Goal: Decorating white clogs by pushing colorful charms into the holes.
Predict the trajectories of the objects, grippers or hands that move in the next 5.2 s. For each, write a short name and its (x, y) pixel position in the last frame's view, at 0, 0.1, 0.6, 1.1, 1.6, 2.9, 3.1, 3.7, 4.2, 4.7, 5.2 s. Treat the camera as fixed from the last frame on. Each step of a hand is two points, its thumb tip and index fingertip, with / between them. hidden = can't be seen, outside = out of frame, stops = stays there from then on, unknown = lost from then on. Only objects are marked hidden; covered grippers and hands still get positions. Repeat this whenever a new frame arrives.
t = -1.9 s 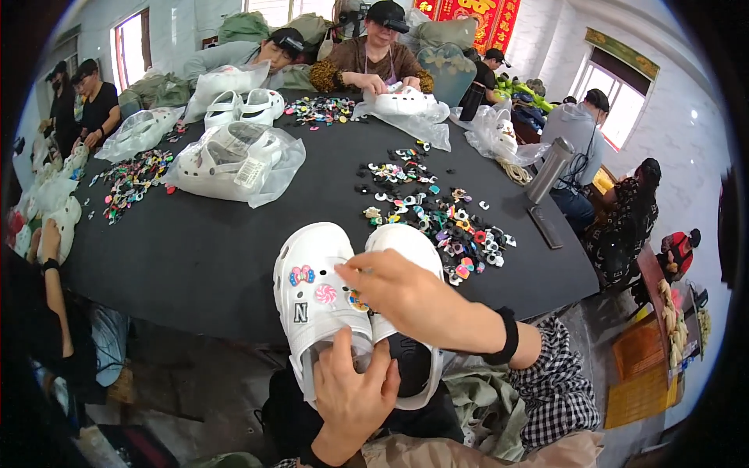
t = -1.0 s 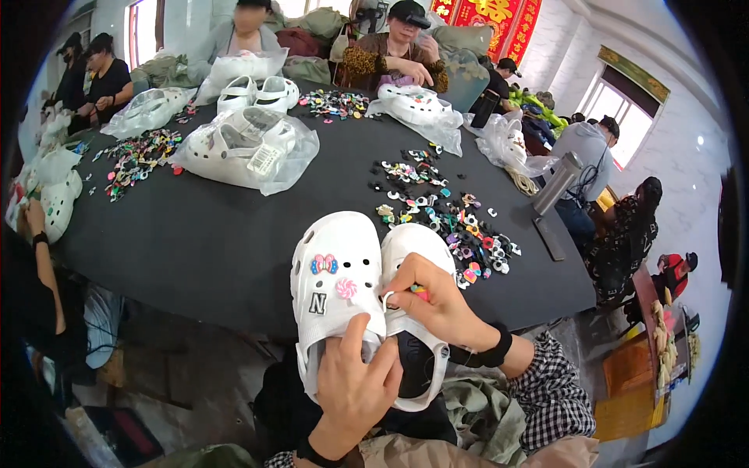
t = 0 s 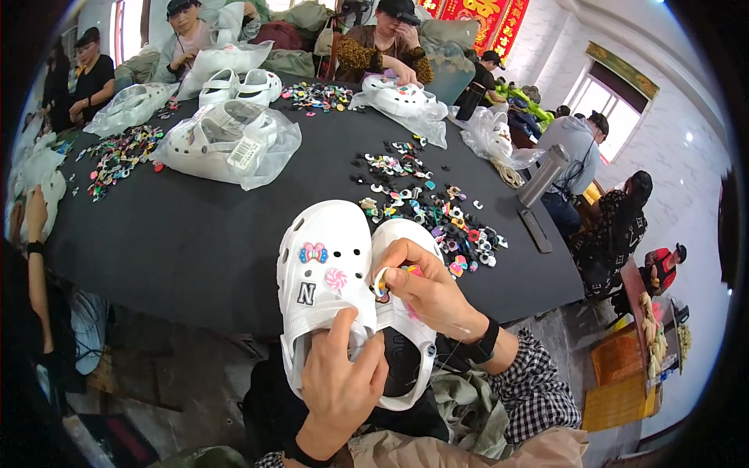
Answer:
white clog with bow, lollipop and N charms: (326, 284) (320, 294) (312, 293) (313, 290) (306, 290) (305, 291) (301, 293) (271, 274) (276, 276) (275, 289) (276, 278)
white clog with pink candy charm: (406, 304) (404, 304) (400, 304) (400, 303) (397, 301) (391, 303) (388, 303) (355, 280) stops
round orange and blue charm: (382, 281) (453, 198) (439, 185) (453, 190) stops
small pink and teal charm: hidden hidden hidden hidden hidden hidden hidden hidden hidden (454, 220) (462, 201)
left hand: (373, 358)/(378, 339) (369, 364)/(374, 345) (372, 363)/(376, 344) (372, 362)/(373, 343) (362, 363)/(362, 345) (380, 375)/(365, 348) (355, 373)/(362, 346) (332, 354)/(327, 322) (350, 352)/(342, 318) (353, 362)/(346, 331) (353, 354)/(342, 327)
right hand: (404, 252)/(401, 258) (444, 207)/(440, 216) (448, 183)/(441, 175) (379, 330)/(368, 292) (367, 346)/(360, 305) (416, 342)/(413, 293) (414, 340)/(406, 303) (372, 322)/(360, 287) (479, 216)/(471, 201) (452, 222)/(456, 212) (463, 200)/(460, 196)

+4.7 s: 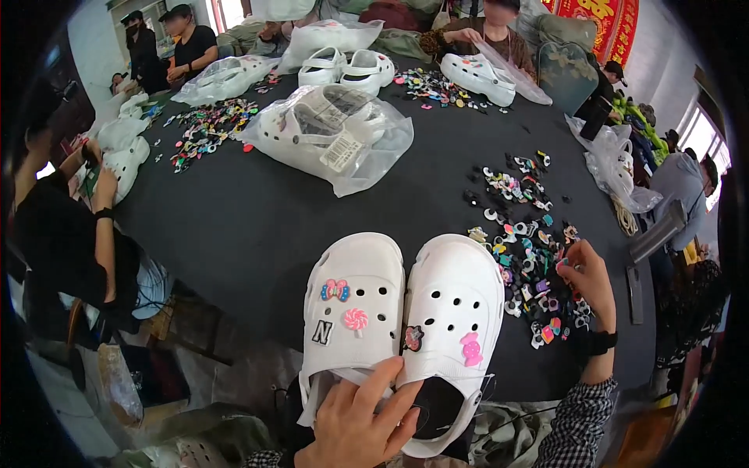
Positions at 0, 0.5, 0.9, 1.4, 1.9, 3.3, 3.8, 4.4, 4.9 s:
white clog with bow, lollipop and N charms: (353, 318) (356, 314) (348, 305) (348, 295) (347, 299) (345, 304) (351, 302) (347, 303) (344, 302)
white clog with pink candy charm: (451, 332) (448, 333) (433, 329) (430, 325) (430, 325) (436, 329) stops
small pink and teal charm: (564, 267) (578, 252) (588, 247) hidden hidden hidden hidden (550, 237) (618, 183)
left hand: (408, 413)/(413, 383) (410, 410)/(411, 382) (394, 411)/(393, 382) (390, 413)/(390, 381) (388, 411)/(389, 382) (394, 412)/(398, 383) (399, 413)/(398, 380) (397, 411)/(402, 380) (395, 412)/(396, 384)
right hand: (561, 268)/(569, 257) (581, 250)/(578, 244) (589, 253)/(583, 241) (549, 278)/(554, 267) (553, 279)/(553, 268) (612, 293)/(607, 287) (540, 296)/(554, 285) (542, 245)/(534, 226) (620, 194)/(605, 178)

